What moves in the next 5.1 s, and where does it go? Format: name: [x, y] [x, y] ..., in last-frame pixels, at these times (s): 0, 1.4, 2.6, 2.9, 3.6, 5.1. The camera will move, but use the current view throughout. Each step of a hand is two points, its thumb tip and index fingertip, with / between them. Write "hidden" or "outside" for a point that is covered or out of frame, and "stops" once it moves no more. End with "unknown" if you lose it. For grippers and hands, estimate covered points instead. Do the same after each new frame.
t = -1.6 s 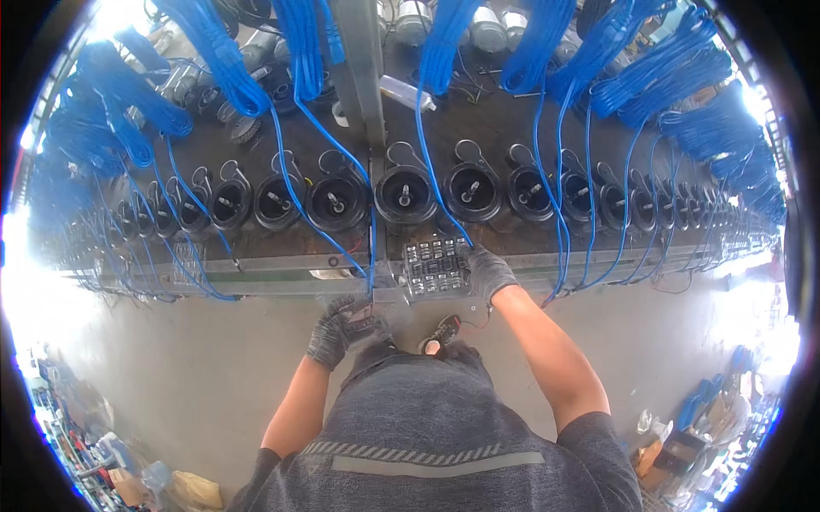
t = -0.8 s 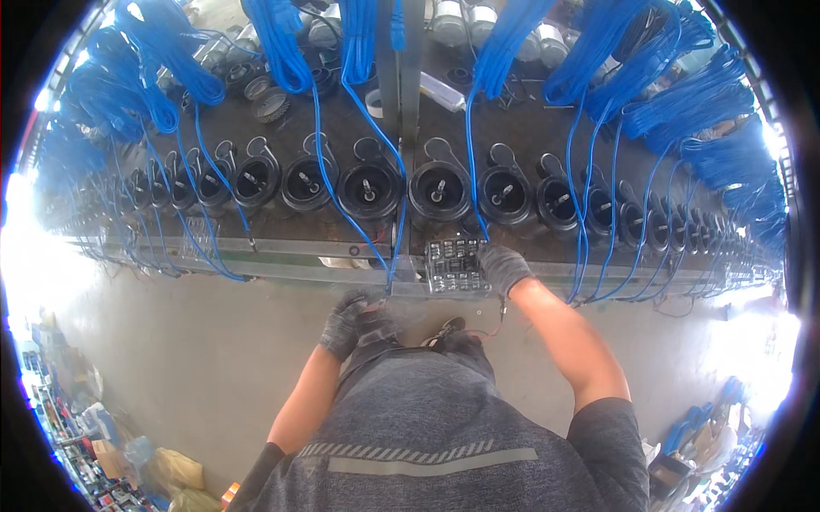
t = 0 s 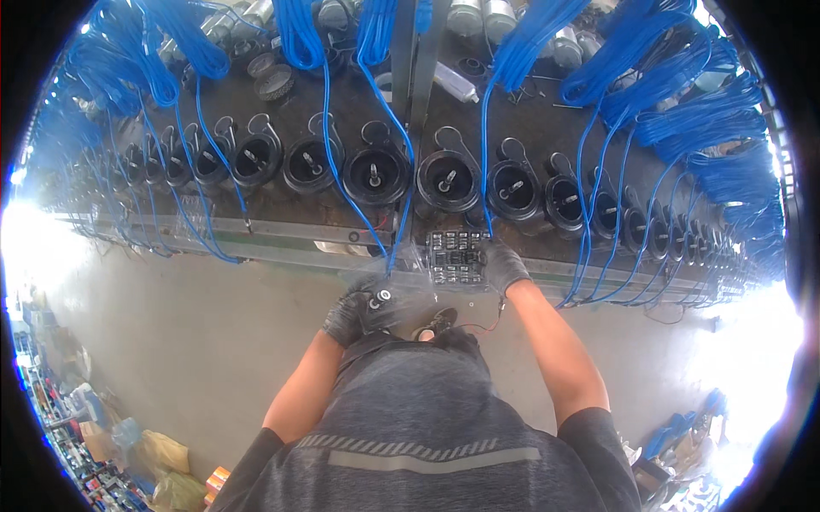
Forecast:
clear plastic tray with white rings: [400, 297] [403, 286] [396, 289] [390, 292] [391, 290] [546, 264]
left hand: [385, 304]/[390, 284] [379, 291]/[387, 278] [377, 296]/[386, 278] [374, 302]/[381, 282] [382, 293]/[391, 280] [432, 257]/[408, 244]
right hand: [478, 261]/[476, 248] [465, 267]/[457, 250] [455, 266]/[449, 251] [459, 263]/[447, 248] [425, 285]/[429, 270] [480, 260]/[482, 250]

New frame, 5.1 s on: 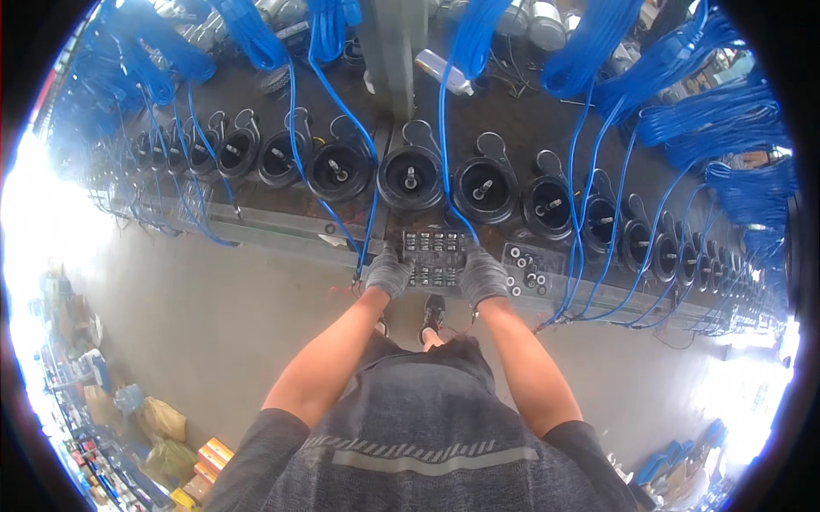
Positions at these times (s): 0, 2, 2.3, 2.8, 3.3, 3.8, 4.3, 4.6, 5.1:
clear plastic tray of metal seals: [433, 259] [187, 262] [172, 232] [171, 206] [170, 202] [174, 199] [181, 203] [183, 203] [197, 208]
small metal seal: hidden [213, 220] [204, 147] [230, 148] [236, 147] hidden hidden hidden hidden
small metal seal: hidden hidden hidden hidden hidden hidden hidden [209, 177] [256, 147]
left hand: [414, 255]/[393, 239] [163, 267]/[201, 232] [151, 242]/[185, 211] [157, 206]/[187, 189] [157, 198]/[187, 182] [160, 200]/[186, 182] [165, 200]/[200, 182] [167, 199]/[203, 182] [180, 203]/[211, 192]
right hand: [464, 262]/[468, 252] [217, 243]/[223, 222] [197, 148]/[212, 148] [226, 143]/[234, 150] [234, 151]/[239, 148] [237, 152]/[242, 144] [206, 194]/[210, 170] [205, 197]/[211, 175] [249, 146]/[263, 148]

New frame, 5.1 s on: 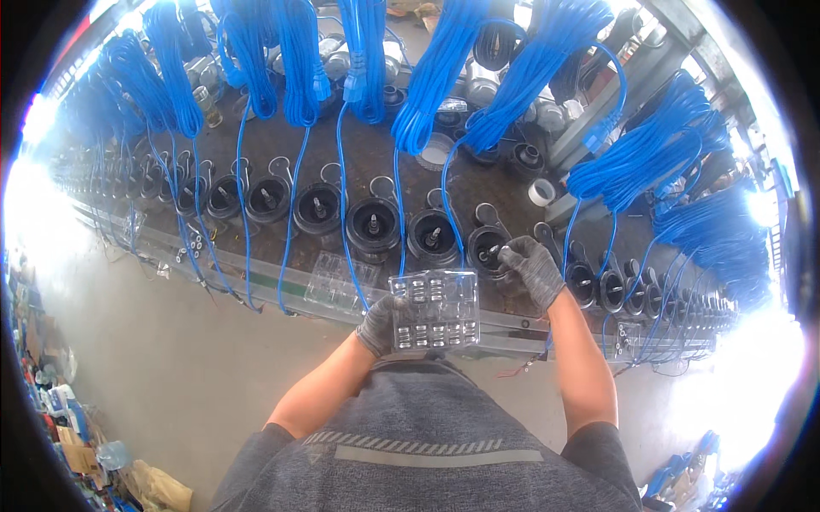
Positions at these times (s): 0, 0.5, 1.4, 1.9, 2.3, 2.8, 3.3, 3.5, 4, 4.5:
clear plastic tray of metal seals: [436, 310] [437, 306] [450, 305] [468, 316] [472, 316] [473, 318] [476, 318] [481, 316] [491, 314] [518, 327]
small metal seal: hidden hidden hidden [472, 287] [545, 262] [543, 264] [540, 267] [537, 269] hidden hidden
left hand: [400, 301]/[434, 289] [403, 299]/[435, 284] [415, 293]/[454, 283] [448, 302]/[477, 297] [447, 301]/[477, 300] [452, 304]/[479, 300] [453, 303]/[480, 301] [460, 301]/[483, 301] [476, 292]/[492, 294] [507, 304]/[518, 312]
right hand: [501, 250]/[504, 252] [495, 248]/[493, 253] [499, 241]/[500, 234] [472, 306]/[473, 278] [541, 263]/[546, 258] [546, 262]/[541, 269] [547, 262]/[548, 261] [538, 267]/[541, 262] [531, 271]/[536, 266] [514, 322]/[515, 291]

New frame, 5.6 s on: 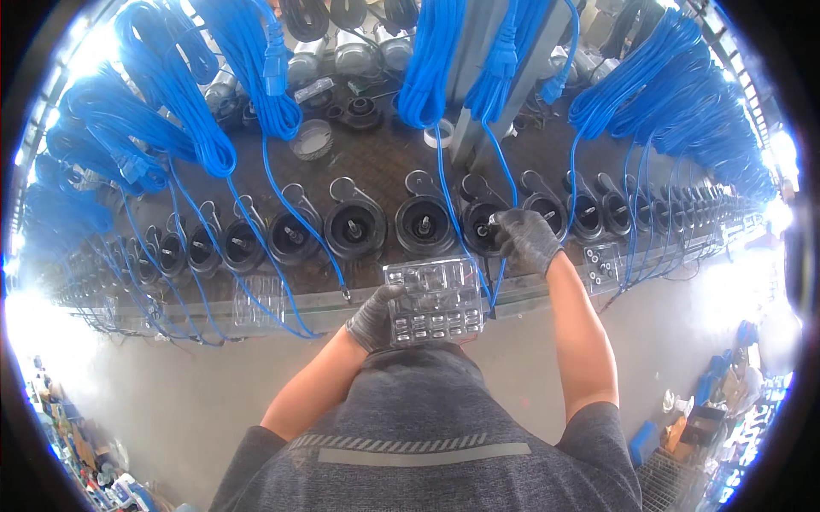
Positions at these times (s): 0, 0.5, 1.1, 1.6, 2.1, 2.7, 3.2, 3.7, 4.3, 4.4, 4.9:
clear plastic tray of metal seals: [434, 301] [433, 283] [461, 284] [529, 288] [532, 293] [524, 283] [517, 279] [523, 263] [529, 255] [524, 256] [551, 274]
small metal seal: hidden hidden hidden [499, 269] [503, 272] [543, 213] [538, 217] hidden hidden hidden hidden
left hand: [399, 285]/[435, 282] [393, 264]/[440, 267] [430, 295]/[465, 271] [515, 294]/[526, 270] [518, 289]/[524, 275] [495, 295]/[514, 267] [489, 292]/[509, 263] [498, 277]/[519, 254] [496, 272]/[519, 248] [492, 274]/[512, 250] [525, 279]/[547, 261]
right hand: [497, 217]/[494, 229] [500, 233]/[498, 221] [481, 231]/[479, 208] [506, 283]/[495, 256] [515, 286]/[503, 259] [547, 207]/[540, 211] [544, 213]/[540, 208] [541, 219]/[537, 215] [534, 225]/[529, 207] [554, 228]/[550, 208] [575, 291]/[558, 271]

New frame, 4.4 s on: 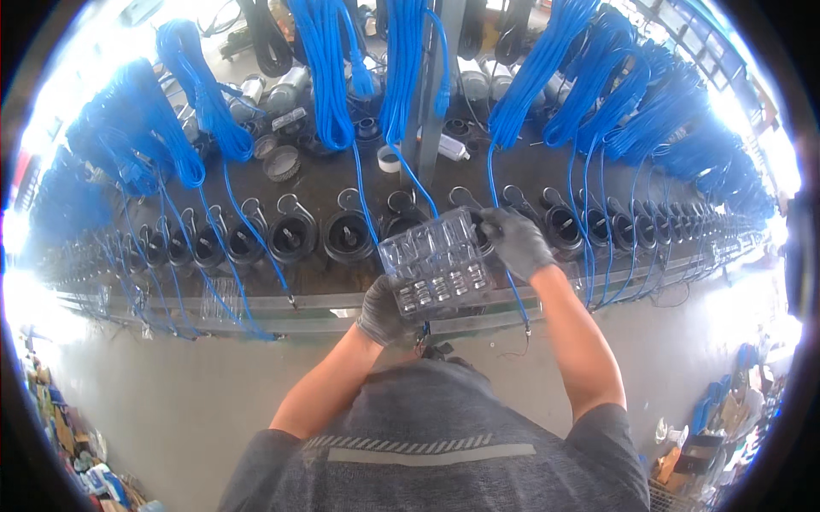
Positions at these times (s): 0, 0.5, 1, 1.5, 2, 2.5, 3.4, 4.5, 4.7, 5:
clear plastic tray of metal seals: [436, 262] [470, 283] [474, 291] [476, 272] [455, 270] [471, 266] [521, 261] [527, 268] [527, 268] [520, 271]
small metal seal: hidden [497, 299] [506, 303] [532, 250] [526, 226] [528, 228] hidden hidden hidden hidden
small metal seal: hidden hidden hidden hidden hidden hidden [536, 271] [579, 244] [577, 240] [565, 225]
left hand: [396, 276]/[429, 258] [432, 283]/[473, 272] [436, 285]/[469, 274] [436, 280]/[473, 261] [420, 278]/[455, 256] [438, 270]/[476, 255] [497, 269]/[512, 246] [504, 277]/[518, 261] [508, 275]/[519, 260] [499, 277]/[514, 265]
right hand: [483, 240]/[480, 221] [511, 306]/[491, 284] [521, 305]/[501, 289] [531, 259]/[524, 253] [531, 219]/[525, 230] [529, 232]/[529, 228] [545, 291]/[532, 264] [584, 246]/[577, 239] [581, 241]/[574, 235] [579, 225]/[571, 221]

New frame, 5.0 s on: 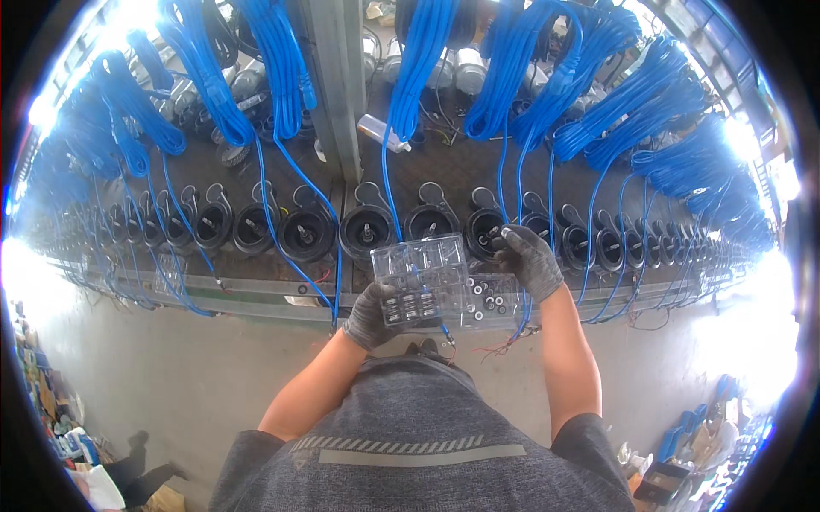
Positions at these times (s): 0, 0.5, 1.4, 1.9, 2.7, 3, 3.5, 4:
clear plastic tray of metal seals: [422, 280] [429, 279] [450, 268] [489, 281] [493, 286] [484, 283] [502, 287] [507, 280]
small metal seal: hidden hidden hidden [490, 290] [541, 232] [537, 232] [538, 238] hidden
left hand: [388, 285]/[420, 272] [386, 285]/[427, 272] [412, 271]/[448, 259] [466, 282]/[487, 276] [475, 293]/[488, 280] [462, 287]/[477, 275] [474, 288]/[502, 285] [485, 283]/[502, 272]
right hand: [511, 234]/[505, 228] [497, 226]/[491, 229] [498, 231]/[500, 223] [498, 310]/[486, 281] [541, 228]/[535, 232] [542, 225]/[535, 236] [540, 239]/[541, 235] [538, 239]/[534, 234]

